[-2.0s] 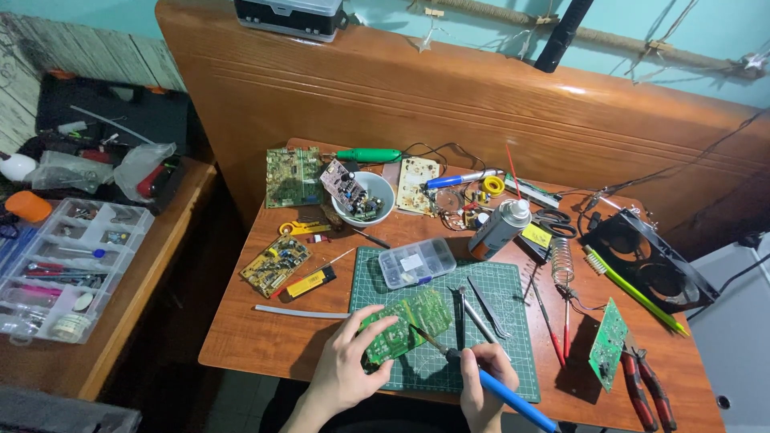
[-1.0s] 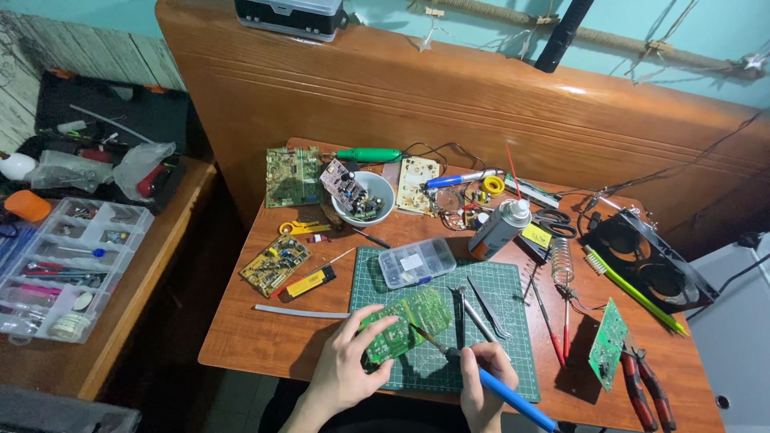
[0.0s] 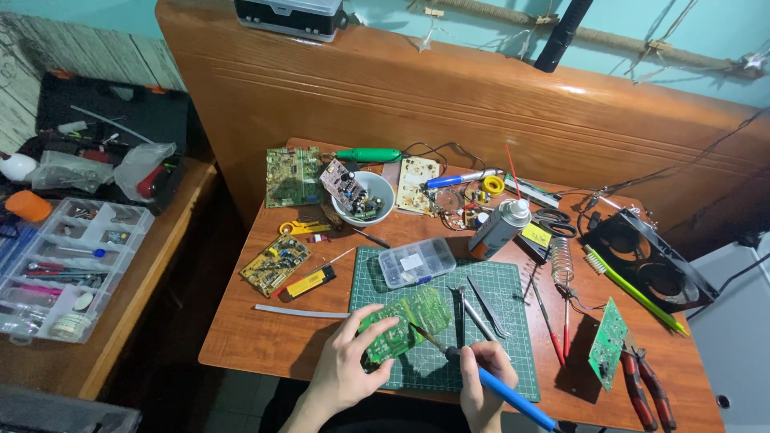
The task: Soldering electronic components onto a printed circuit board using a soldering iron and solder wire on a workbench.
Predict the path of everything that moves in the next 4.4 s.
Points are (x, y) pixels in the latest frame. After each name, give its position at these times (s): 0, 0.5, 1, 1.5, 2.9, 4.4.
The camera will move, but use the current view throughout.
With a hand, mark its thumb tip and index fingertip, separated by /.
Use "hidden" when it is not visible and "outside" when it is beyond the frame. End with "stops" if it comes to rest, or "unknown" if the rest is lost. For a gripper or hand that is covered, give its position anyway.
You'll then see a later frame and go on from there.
left hand: (389, 359)/(398, 320) (389, 359)/(397, 320) (389, 359)/(398, 321) (389, 359)/(398, 320) (392, 359)/(398, 337) (392, 360)/(397, 327)

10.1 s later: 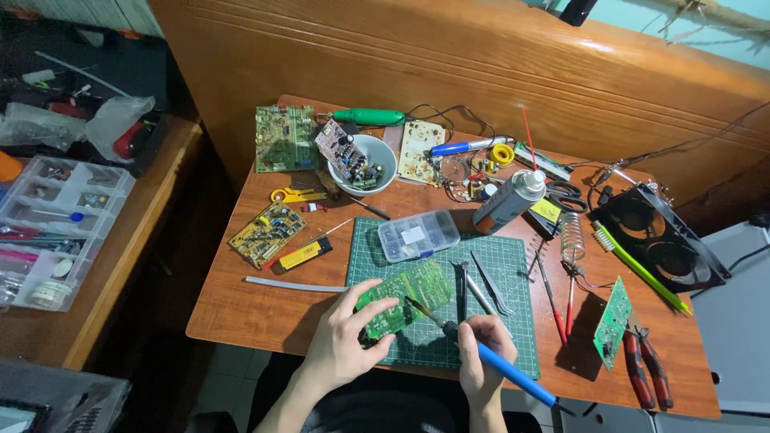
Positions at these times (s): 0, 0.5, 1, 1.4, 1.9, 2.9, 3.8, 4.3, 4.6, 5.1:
blue-handled soldering iron: (485, 352) (485, 352) (486, 352) (486, 353) (486, 354) (490, 355) (500, 369) stops
right hand: (465, 324)/(463, 333) (464, 323)/(462, 333) (463, 323)/(463, 333) (465, 324)/(463, 333) (465, 324)/(463, 332) (473, 325)/(468, 334) (487, 340)/(482, 350) stops

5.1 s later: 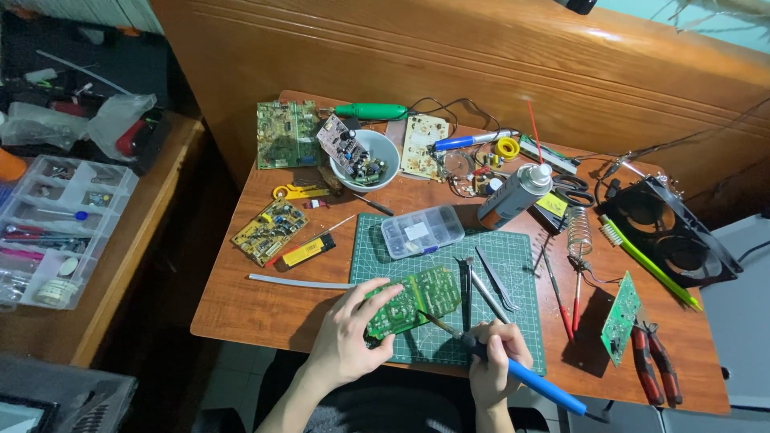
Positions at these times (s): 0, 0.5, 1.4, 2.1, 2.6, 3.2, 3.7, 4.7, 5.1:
blue-handled soldering iron: (507, 366) (504, 366) (497, 361) (496, 360) (495, 357) stops
right hand: (494, 336)/(484, 346) (496, 340)/(486, 344) (488, 333)/(477, 339) (482, 334)/(475, 341) (477, 328)/(473, 338) stops

